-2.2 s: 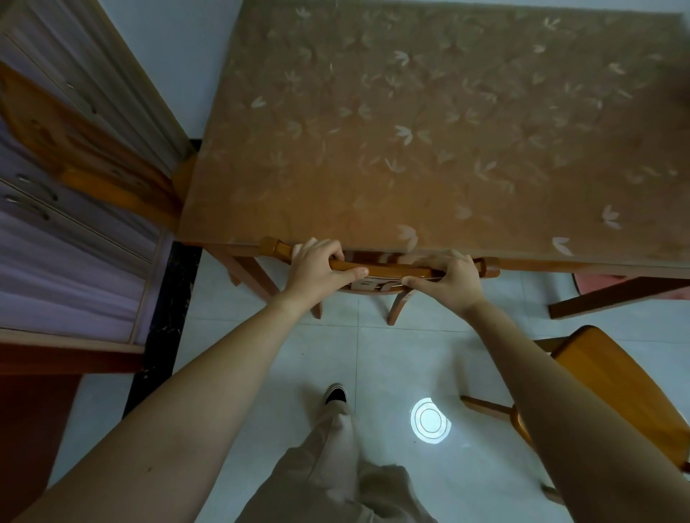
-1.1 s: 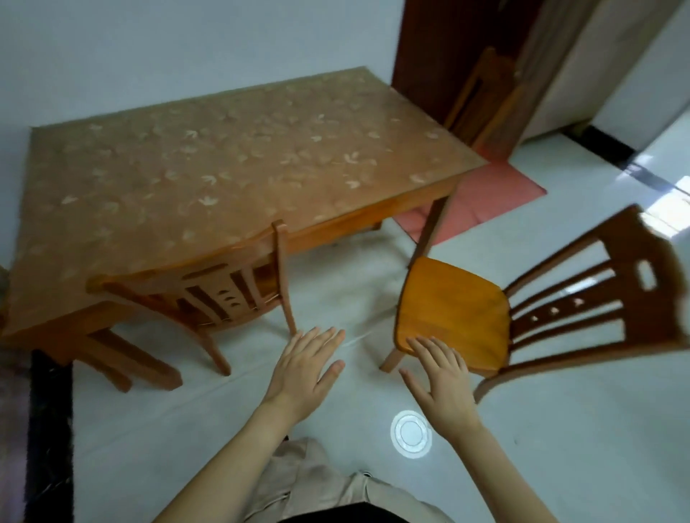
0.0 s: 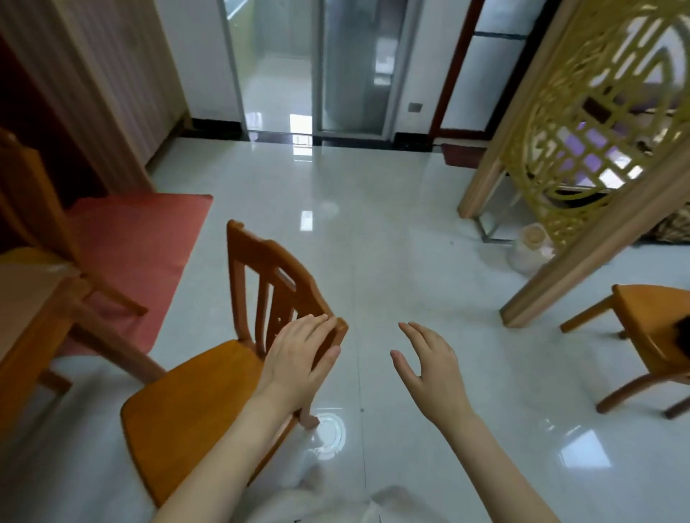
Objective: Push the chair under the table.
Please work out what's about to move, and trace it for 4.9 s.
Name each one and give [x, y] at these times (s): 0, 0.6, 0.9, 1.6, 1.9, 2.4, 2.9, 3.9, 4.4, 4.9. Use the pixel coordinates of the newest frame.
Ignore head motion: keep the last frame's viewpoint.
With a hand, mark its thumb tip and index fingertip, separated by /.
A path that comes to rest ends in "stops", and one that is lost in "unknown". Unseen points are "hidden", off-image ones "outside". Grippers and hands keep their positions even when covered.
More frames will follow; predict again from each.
wooden slat-back chair: [237, 367] [237, 367] [237, 367] [237, 367] [224, 385] [235, 382] [231, 384] [161, 441] [94, 472] [48, 492]
left hand: [338, 343]/[334, 320] [390, 240]/[381, 233] [389, 213]/[374, 210] [290, 226]/[269, 231] [305, 251]/[279, 274] [301, 254]/[305, 271] [288, 263]/[298, 284] [196, 375]/[196, 406] [71, 448]/[64, 483] outside
right hand: [396, 351]/[401, 327] [431, 242]/[429, 232] [419, 200]/[408, 193] [294, 202]/[273, 202] [283, 234]/[265, 242] [281, 244]/[278, 251] [275, 245]/[268, 256] [195, 342]/[189, 349] [88, 401]/[88, 402] outside

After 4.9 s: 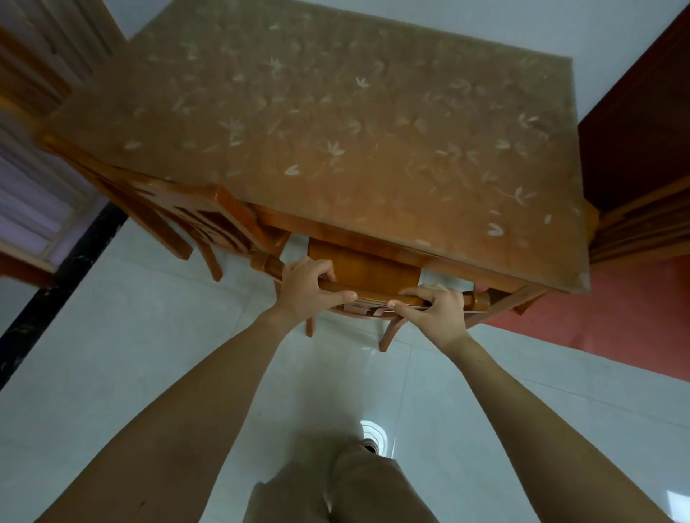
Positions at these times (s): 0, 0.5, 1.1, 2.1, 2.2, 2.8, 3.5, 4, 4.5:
wooden slat-back chair: [369, 289] [358, 257] [365, 249] [355, 252] stops
left hand: [357, 291]/[331, 285] [339, 235]/[319, 228] [344, 230]/[322, 225] [437, 373]/[446, 336] [470, 418]/[478, 375] outside outside outside outside
right hand: [394, 296]/[395, 293] [369, 241]/[378, 241] [374, 234]/[381, 238] [496, 409]/[502, 380] [521, 457]/[521, 423] outside outside outside outside

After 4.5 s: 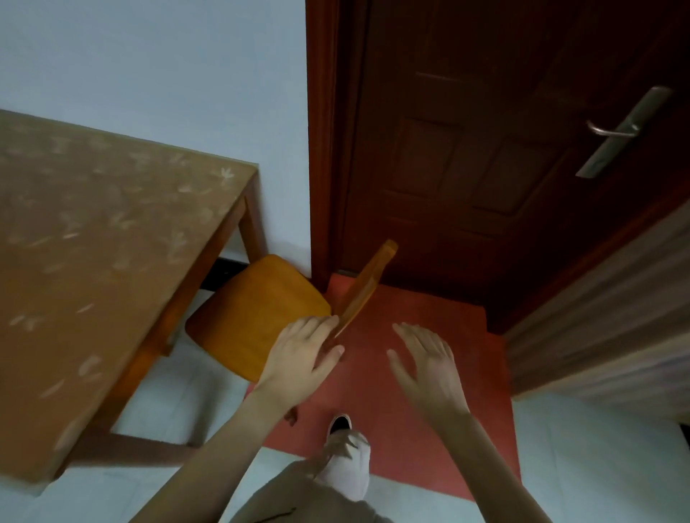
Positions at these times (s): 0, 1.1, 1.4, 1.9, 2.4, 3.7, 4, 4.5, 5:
wooden slat-back chair: [286, 313] [342, 292] [349, 287] [334, 270] [319, 261] [290, 218] [281, 211] [278, 203] [282, 206]
left hand: [339, 345]/[337, 320] [352, 315]/[334, 331] [353, 316]/[338, 336] [332, 295]/[314, 315] [322, 287]/[306, 303] [292, 215]/[281, 233] [283, 207]/[274, 224] [280, 204]/[269, 222] [278, 213]/[268, 220]
right hand: [392, 353]/[395, 328] [369, 301]/[354, 295] [372, 297]/[361, 295] [350, 276]/[342, 277] [341, 266]/[333, 268] [301, 201]/[293, 205] [290, 196]/[283, 197] stops

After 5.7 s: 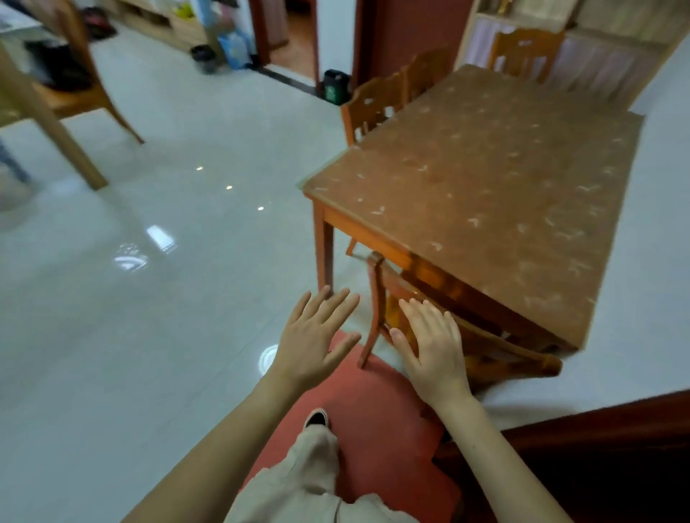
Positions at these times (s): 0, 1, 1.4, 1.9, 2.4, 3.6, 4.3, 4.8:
left hand: [356, 328]/[356, 295] [71, 214]/[79, 206] [134, 139]/[139, 136] [165, 76]/[168, 79] [223, 18]/[230, 19] outside outside [476, 2]/[483, 7]
right hand: [397, 325]/[402, 303] [143, 208]/[157, 201] [178, 141]/[188, 139] [198, 80]/[206, 81] [247, 32]/[258, 37] [365, 1]/[373, 8] outside/[447, 8] [478, 10]/[485, 15]

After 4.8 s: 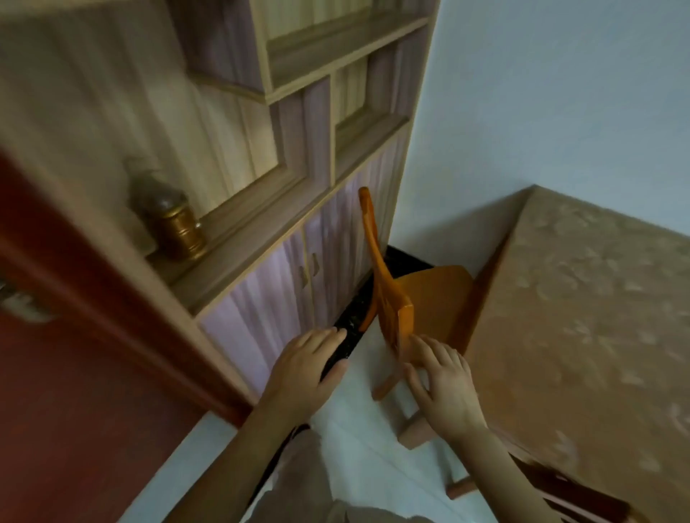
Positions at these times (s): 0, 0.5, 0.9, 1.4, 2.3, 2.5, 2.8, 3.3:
wooden slat-back chair: [415, 302] [405, 270] [405, 274] [408, 267] [426, 246] [426, 246] [427, 243] [443, 238]
left hand: [345, 357]/[345, 331] [377, 243]/[378, 217] [383, 252]/[364, 223] [381, 246]/[369, 215] [402, 200]/[401, 175] [404, 197]/[402, 176] [406, 199]/[405, 177] [428, 192]/[427, 171]
right hand: [409, 364]/[410, 339] [394, 273]/[409, 261] [384, 283]/[389, 275] [386, 262]/[391, 254] [395, 219]/[403, 208] [393, 217]/[406, 209] [390, 216]/[408, 204] [412, 212]/[430, 199]

